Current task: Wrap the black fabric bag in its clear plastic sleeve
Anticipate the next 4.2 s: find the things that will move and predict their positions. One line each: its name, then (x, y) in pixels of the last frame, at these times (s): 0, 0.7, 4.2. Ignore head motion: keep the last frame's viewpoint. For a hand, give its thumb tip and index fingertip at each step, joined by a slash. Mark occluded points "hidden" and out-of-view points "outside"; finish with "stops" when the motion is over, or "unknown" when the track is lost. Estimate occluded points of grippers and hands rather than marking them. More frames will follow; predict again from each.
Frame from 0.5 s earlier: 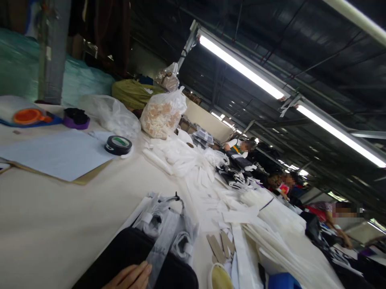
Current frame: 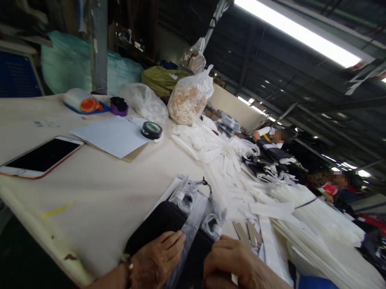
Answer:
right hand: (205, 283)/outside (193, 226)/(193, 231) (218, 285)/outside

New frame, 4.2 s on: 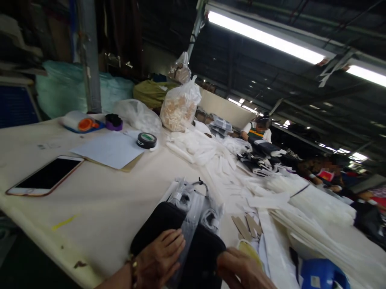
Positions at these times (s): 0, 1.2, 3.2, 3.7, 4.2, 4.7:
black fabric bag: (180, 243) (180, 243) (185, 251) (186, 250) (185, 249) (186, 246)
clear plastic sleeve: (192, 219) (192, 220) (194, 228) (193, 228) (193, 226) (193, 224)
left hand: (180, 260)/(189, 245) (183, 264)/(188, 245) (178, 223)/(171, 215) (180, 224)/(176, 206) (176, 223)/(169, 204) (175, 222)/(168, 205)
right hand: (217, 269)/(220, 280) (196, 214)/(197, 212) unknown

